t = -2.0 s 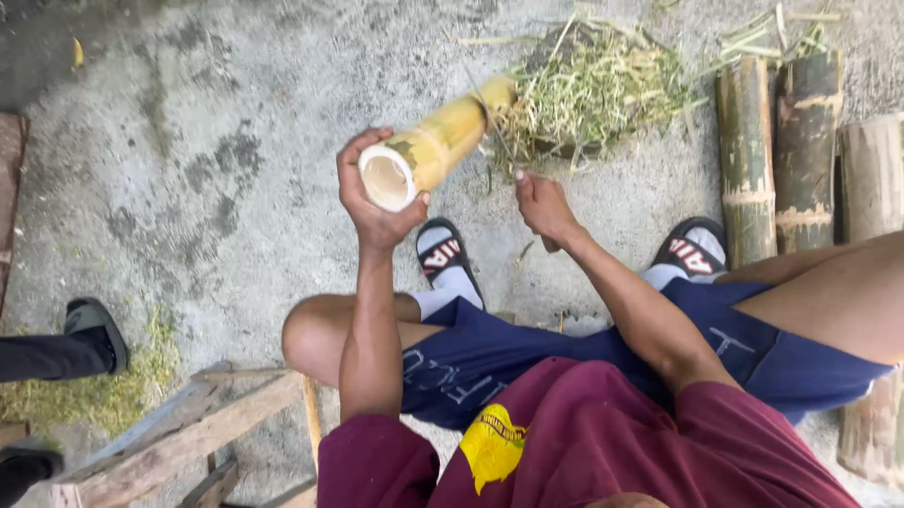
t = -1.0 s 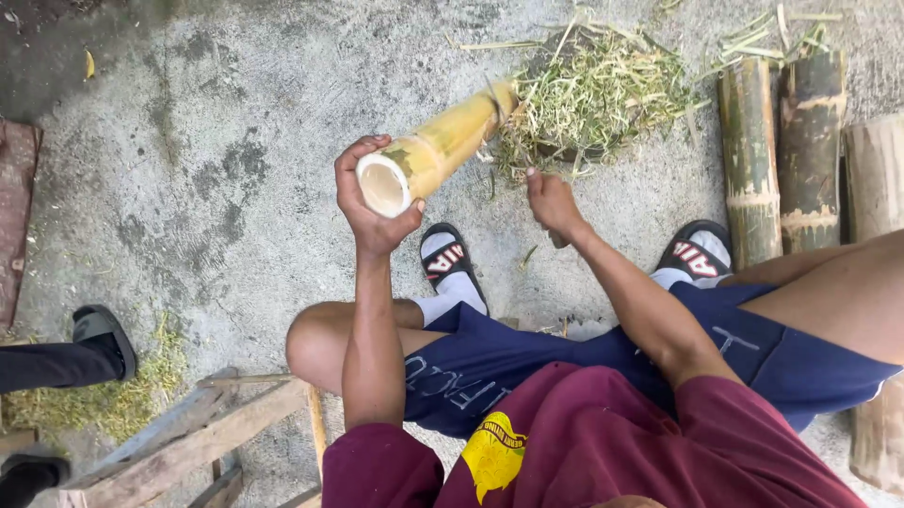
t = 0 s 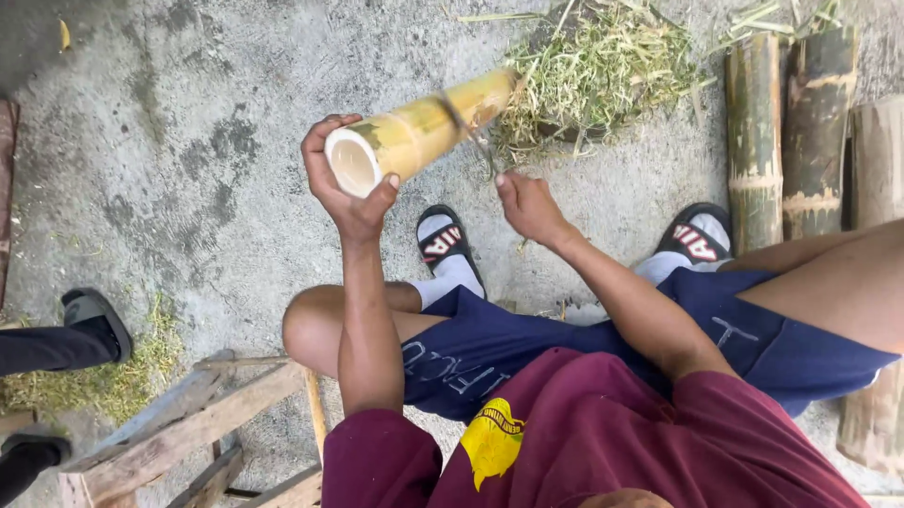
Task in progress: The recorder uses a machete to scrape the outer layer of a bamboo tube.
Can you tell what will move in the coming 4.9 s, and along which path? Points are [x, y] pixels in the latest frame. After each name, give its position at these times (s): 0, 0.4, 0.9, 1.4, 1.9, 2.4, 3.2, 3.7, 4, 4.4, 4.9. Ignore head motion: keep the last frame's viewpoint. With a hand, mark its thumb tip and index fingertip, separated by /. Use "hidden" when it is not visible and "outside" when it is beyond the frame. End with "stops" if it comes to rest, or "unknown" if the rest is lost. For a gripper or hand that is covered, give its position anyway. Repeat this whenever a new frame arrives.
machete: [483, 152] [486, 147] [469, 161] [494, 146] [488, 148] [500, 140] [515, 135] [495, 143] [500, 141] [501, 137] [465, 149]
left hand: [390, 176]/[334, 121] [389, 184]/[333, 125] [398, 176]/[337, 127] [387, 169]/[328, 124] [390, 167]/[332, 123] [388, 168]/[330, 122] [380, 173]/[324, 124] [391, 171]/[333, 123] [391, 169]/[329, 126] [391, 166]/[327, 127] [378, 164]/[317, 129]
right hand: [498, 176]/[507, 200] [505, 172]/[512, 190] [492, 184]/[497, 213] [509, 169]/[514, 192] [503, 172]/[509, 195] [515, 162]/[519, 196] [531, 159]/[531, 184] [509, 168]/[514, 194] [515, 169]/[516, 196] [512, 161]/[518, 180] [489, 180]/[495, 193]

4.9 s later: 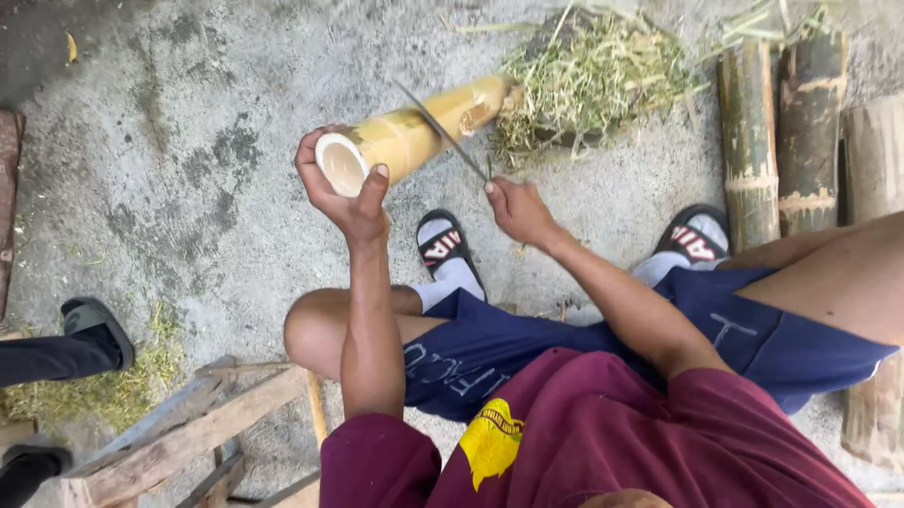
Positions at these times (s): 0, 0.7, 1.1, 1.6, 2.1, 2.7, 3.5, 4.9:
machete: [463, 154] [494, 135] [500, 141] [489, 145] [446, 159] [478, 132] [480, 144] [480, 146]
right hand: [487, 184]/[492, 197] [509, 167]/[511, 180] [513, 161]/[515, 188] [504, 166]/[511, 183] [476, 191]/[484, 204] [494, 171]/[500, 187] stops

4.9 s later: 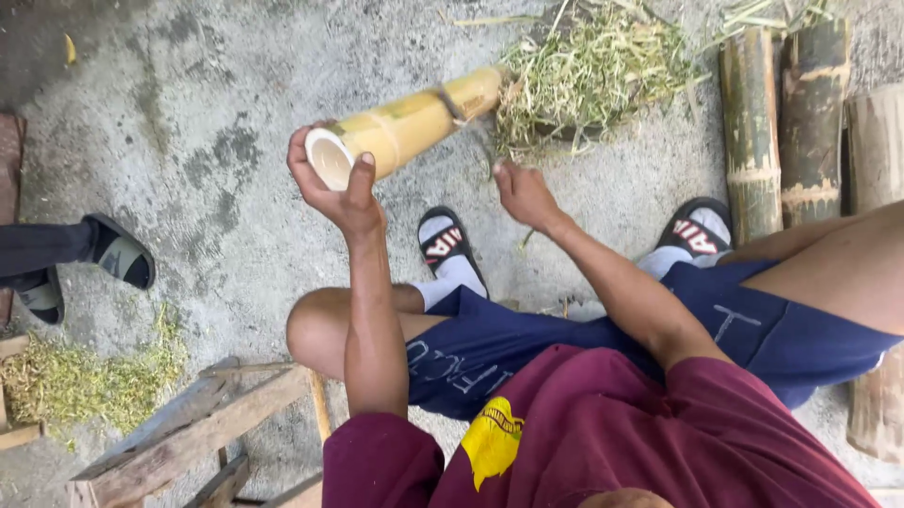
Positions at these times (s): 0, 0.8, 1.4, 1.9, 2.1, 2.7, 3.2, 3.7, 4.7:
machete: [482, 144] [454, 156] [490, 142] [461, 149] [488, 139] [508, 132] [504, 132] [506, 130] [487, 140]
right hand: [497, 165]/[502, 180] [476, 186]/[485, 201] [505, 163]/[509, 190] [485, 179]/[493, 191] [499, 160]/[503, 174] [521, 151]/[523, 186] [518, 151]/[518, 173] [517, 148]/[522, 183] [501, 154]/[508, 179]

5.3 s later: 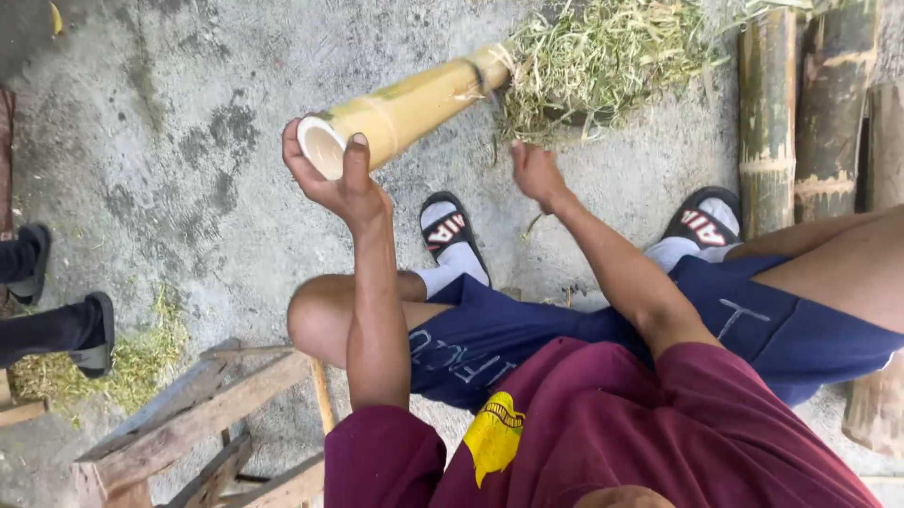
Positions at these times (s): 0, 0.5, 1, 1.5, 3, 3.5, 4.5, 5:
machete: [503, 121] [510, 112] [455, 147] [492, 131] [515, 116] [491, 127] [488, 133] [528, 114]
left hand: [357, 142]/[295, 123] [361, 143]/[296, 118] [370, 128]/[307, 110] [360, 138]/[302, 115] [337, 138]/[284, 120] [344, 142]/[287, 120] [335, 144]/[280, 125] [331, 141]/[278, 123]
right hand: [510, 152]/[510, 172] [524, 143]/[528, 152] [485, 183]/[490, 198] [499, 162]/[508, 184] [524, 134]/[527, 155] [510, 143]/[518, 174] [508, 155]/[516, 178] [536, 132]/[536, 162]

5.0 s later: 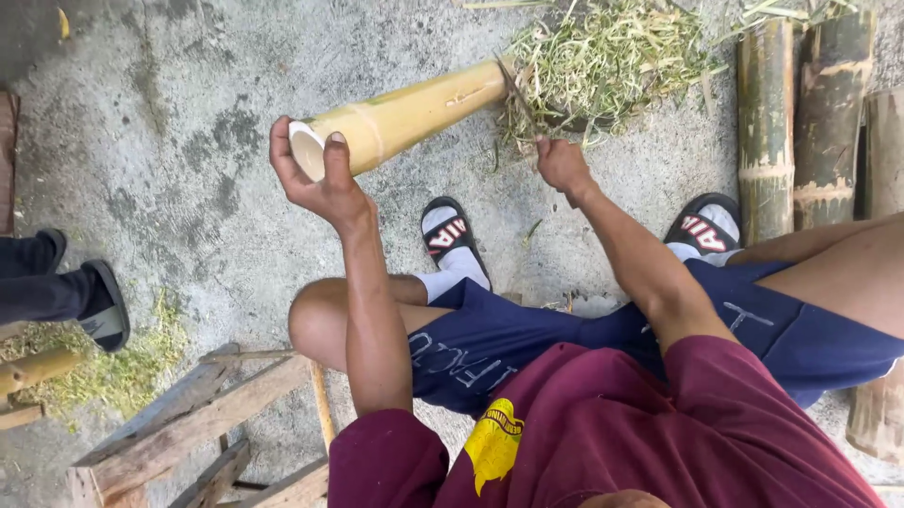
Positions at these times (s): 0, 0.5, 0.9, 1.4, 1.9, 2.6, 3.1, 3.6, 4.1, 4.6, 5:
pale yellow bamboo tube: [398, 117] [403, 116] [407, 122] [413, 114] [411, 128] [411, 125] [407, 133] stops
machete: [530, 117] [482, 136] [509, 128] [484, 141] [489, 149] [472, 159] [530, 142] [493, 151] [472, 159] [524, 143] [531, 145]
left hand: [335, 141]/[282, 122] [346, 140]/[287, 124] [349, 144]/[295, 127] [359, 137]/[298, 121] [340, 138]/[287, 122] [347, 138]/[290, 125] [345, 139]/[290, 126] [329, 136]/[278, 125] [344, 140]/[290, 129] [337, 137]/[282, 127] [337, 137]/[282, 126]
right hand: [538, 136]/[537, 165] [500, 160]/[506, 176] [521, 151]/[524, 178] [505, 165]/[510, 186] [508, 175]/[515, 192] [497, 184]/[502, 209] [542, 160]/[539, 189] [507, 172]/[512, 193] [500, 188]/[507, 202] [534, 164]/[534, 189] [540, 166]/[542, 185]

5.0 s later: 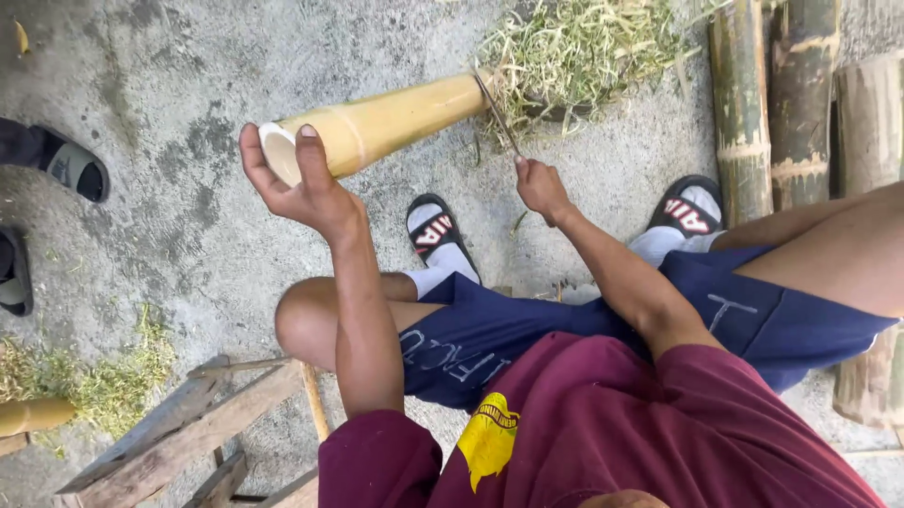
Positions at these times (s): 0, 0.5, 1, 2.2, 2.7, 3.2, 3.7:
machete: [508, 135] [438, 153] [457, 148] [499, 127] [497, 127] [474, 135] [488, 131]
left hand: [305, 136]/[248, 128] [328, 126]/[254, 123] [330, 122]/[256, 120] [310, 127]/[243, 124] [309, 129]/[238, 127] [305, 130]/[240, 123] [303, 134]/[236, 124]
right hand: [518, 156]/[522, 175] [467, 182]/[476, 196] [478, 171]/[486, 193] [509, 145]/[514, 169] [510, 147]/[512, 177] [493, 158]/[500, 170] [501, 150]/[504, 181]

